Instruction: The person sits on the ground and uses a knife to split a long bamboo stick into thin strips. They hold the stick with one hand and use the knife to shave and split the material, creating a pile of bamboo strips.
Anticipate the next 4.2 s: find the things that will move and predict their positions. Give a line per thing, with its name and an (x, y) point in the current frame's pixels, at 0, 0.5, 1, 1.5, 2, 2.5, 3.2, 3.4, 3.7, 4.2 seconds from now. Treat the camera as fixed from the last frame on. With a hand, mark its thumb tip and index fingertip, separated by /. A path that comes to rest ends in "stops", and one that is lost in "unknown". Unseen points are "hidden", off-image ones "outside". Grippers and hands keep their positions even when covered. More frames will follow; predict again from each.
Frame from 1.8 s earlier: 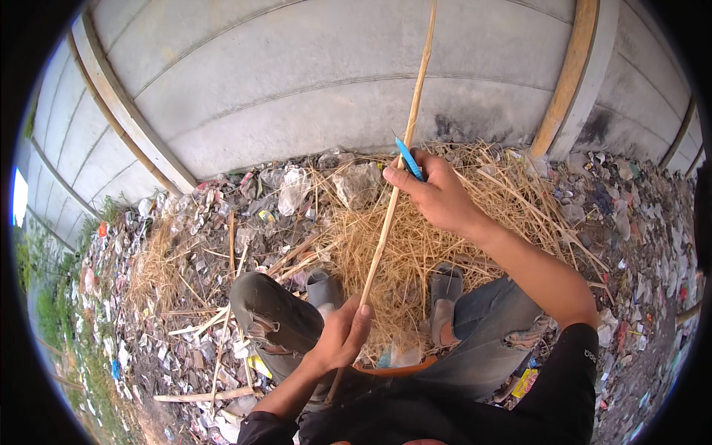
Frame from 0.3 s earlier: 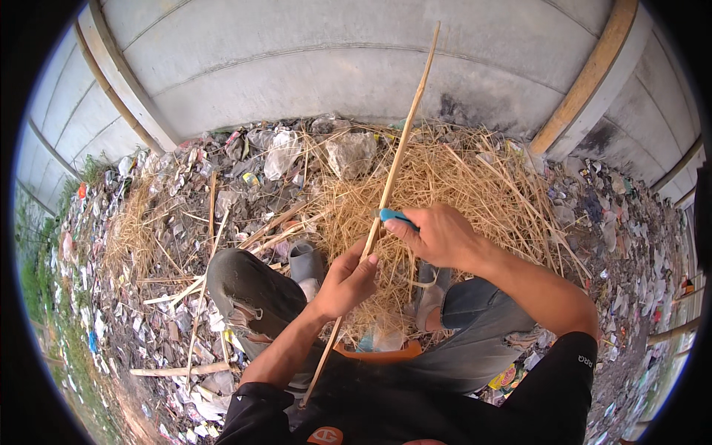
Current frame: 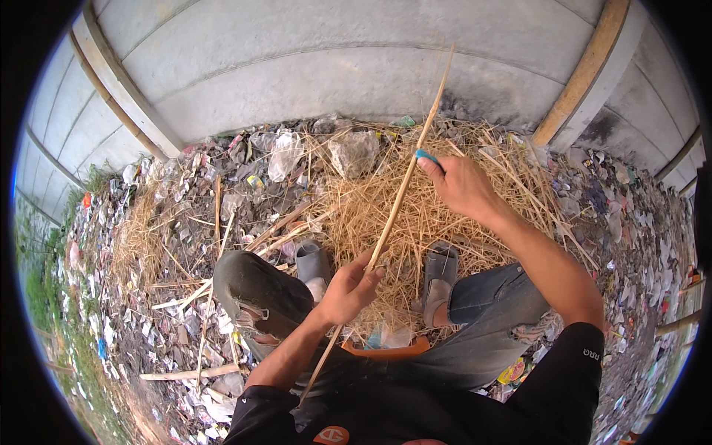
long bamboo stick: (390, 222) (383, 205) (398, 214) (379, 206) (386, 207) (377, 219) (368, 207) (365, 210) (396, 217) (376, 203)
blue utility knife: (431, 159) (389, 245) (424, 194) (388, 248) (430, 176) (409, 174) (387, 243) (377, 254) (454, 136) (430, 175)
left hand: (380, 274)/(386, 251) (376, 259)/(380, 238) (383, 271)/(386, 249) (371, 261)/(372, 237) (376, 268)/(377, 242) (373, 272)/(376, 251) (364, 257)/(372, 233) (365, 263)/(371, 232) (369, 291)/(383, 260) (358, 279)/(377, 252)
right hand: (421, 162)/(444, 186) (380, 250)/(405, 249) (412, 199)/(435, 212) (379, 257)/(404, 253) (417, 180)/(439, 196) (399, 177)/(424, 197) (378, 253)/(407, 254) (371, 262)/(401, 266) (439, 137)/(460, 166) (413, 184)/(439, 194)

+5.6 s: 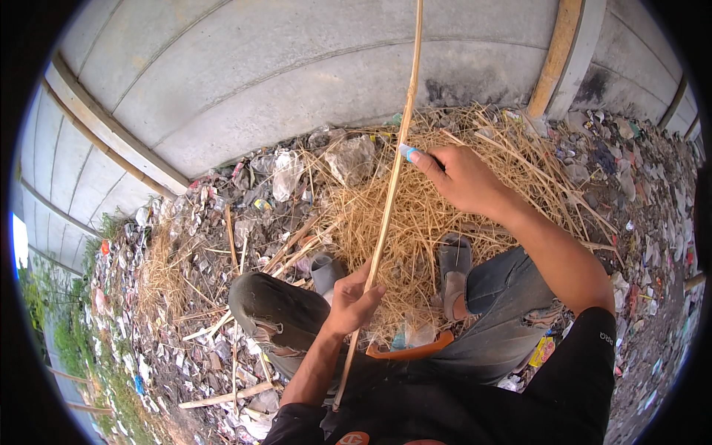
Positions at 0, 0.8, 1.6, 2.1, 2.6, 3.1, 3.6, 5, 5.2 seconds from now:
blue utility knife: (421, 158) (411, 166) (408, 190) (376, 270) (401, 181) (431, 136) (402, 171) (438, 118) (430, 133)
left hand: (383, 289)/(382, 255) (374, 289)/(377, 257) (372, 291)/(377, 260) (371, 277)/(371, 244) (380, 290)/(378, 252) (380, 288)/(382, 260) (373, 282)/(373, 254) (371, 291)/(363, 266) (370, 295)/(364, 270)
right hand: (415, 157)/(438, 181) (406, 164)/(442, 194) (403, 182)/(438, 210) (373, 260)/(403, 267) (383, 196)/(398, 204) (426, 134)/(455, 169) (398, 169)/(430, 192) (429, 115)/(462, 148) (424, 133)/(455, 165)

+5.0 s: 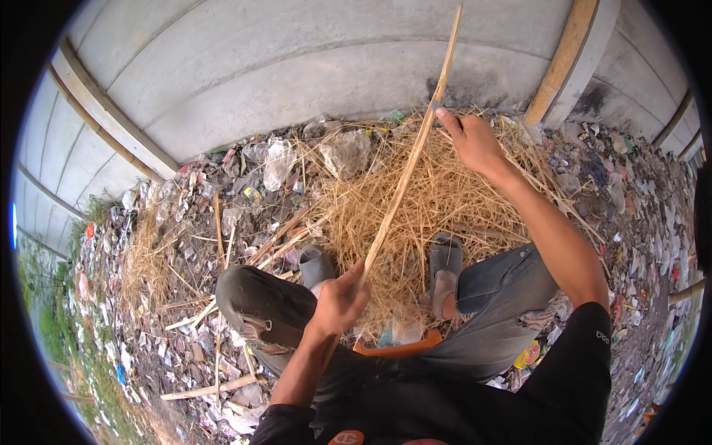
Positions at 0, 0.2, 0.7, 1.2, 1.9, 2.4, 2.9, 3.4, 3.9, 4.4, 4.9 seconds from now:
long bamboo stick: (397, 198) (395, 195) (406, 195) (389, 191) (417, 199) (392, 197) (411, 195) (394, 195) (400, 193) (381, 186) (376, 188)
blue utility knife: (444, 117) (436, 131) (462, 147) (474, 137) (455, 133) (432, 165) (448, 126) (375, 246) (437, 132) (388, 198) (390, 167)
right hand: (436, 113)/(465, 149) (430, 130)/(458, 165) (449, 120)/(473, 158) (451, 111)/(470, 150) (450, 137)/(465, 146) (430, 196)/(435, 183) (440, 138)/(456, 147) (380, 254)/(389, 234) (429, 134)/(460, 167) (388, 195)/(424, 218) (390, 166)/(418, 199)

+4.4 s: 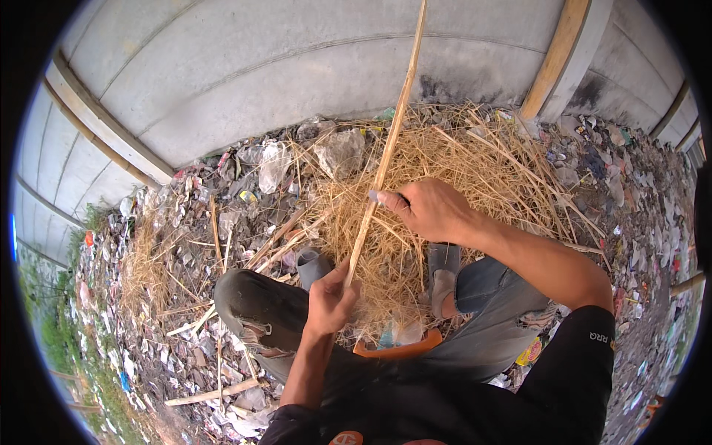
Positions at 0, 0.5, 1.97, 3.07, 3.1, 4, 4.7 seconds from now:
long bamboo stick: (377, 187) (372, 189) (425, 190) (370, 212) (368, 212) (368, 204) (370, 227)
blue utility knife: (384, 199) (385, 168) (483, 113) (404, 176) (391, 178) (378, 218) (455, 136)
left hand: (358, 286)/(351, 260) (356, 282)/(350, 253) (374, 305)/(385, 278) (368, 234)/(377, 241) (366, 232)/(374, 242) (365, 232)/(361, 244) (359, 251)/(359, 279)
right hand: (383, 196)/(421, 218) (385, 167)/(414, 199) (455, 102)/(465, 123) (390, 183)/(409, 205) (390, 185)/(410, 208) (367, 229)/(399, 232) (438, 137)/(454, 151)

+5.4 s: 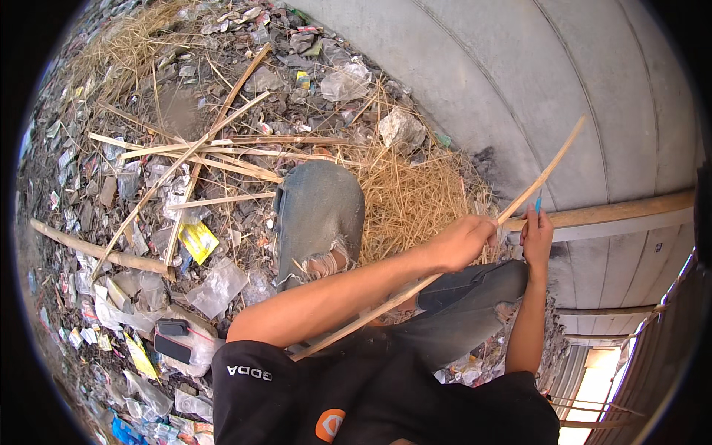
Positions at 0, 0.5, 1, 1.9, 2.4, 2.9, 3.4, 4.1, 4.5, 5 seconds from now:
long bamboo stick: (473, 243) (489, 234) (470, 219) (462, 243) (462, 257) (551, 182) (538, 74) (503, 100) (547, 103) (566, 136)
blue utility knife: (538, 206) (520, 249) (433, 297) (418, 304) (443, 319) hidden hidden hidden hidden hidden
machete with wooden handle: hidden hidden (430, 356) (430, 356) (430, 356) (430, 356) (416, 359) (420, 353) (497, 289) (527, 231)
left hand: (493, 219)/(488, 243) (502, 220)/(492, 240) (464, 224)/(454, 239) (436, 280)/(427, 287) (434, 297)/(425, 299) (539, 212)/(529, 179) unknown
right hand: (531, 206)/(523, 220) (520, 238)/(512, 245) (436, 290)/(425, 294) (418, 299)/(408, 302) (456, 311)/(439, 312) (409, 344)/(416, 346) (384, 375)/(401, 369) (404, 360)/(397, 361) (467, 312)/(467, 314) (493, 281)/(492, 279)

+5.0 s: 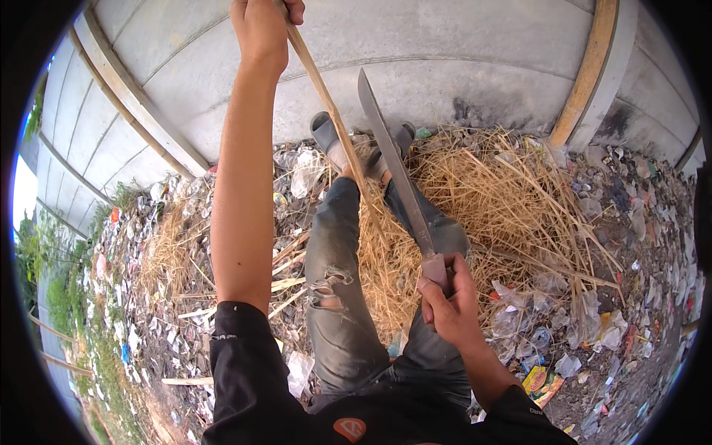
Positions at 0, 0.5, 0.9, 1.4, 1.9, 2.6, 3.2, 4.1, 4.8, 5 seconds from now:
long bamboo stick: (315, 78) (341, 84) (383, 98) (350, 92) (346, 119) (332, 124) (256, 145) (201, 178) (256, 110) (265, 99)
machete with wooden handle: (406, 195) (577, 160) (649, 183) (419, 188) (384, 238) (369, 202) (364, 245) (339, 257) (373, 251) (376, 249)
left hand: outside outside outside outside/(327, 1) outside/(308, 3) outside/(277, 23) (161, 69)/(192, 81) (122, 140)/(154, 140) (193, 42)/(218, 51) (203, 34)/(226, 44)
right hand: (424, 277)/(431, 273) (534, 238)/(491, 224) (622, 233)/(561, 215) (449, 245)/(437, 269) (393, 285)/(401, 291) (371, 280)/(373, 282) (383, 266)/(384, 285) (365, 272)/(361, 295) (392, 279)/(393, 296) (394, 279)/(395, 297)

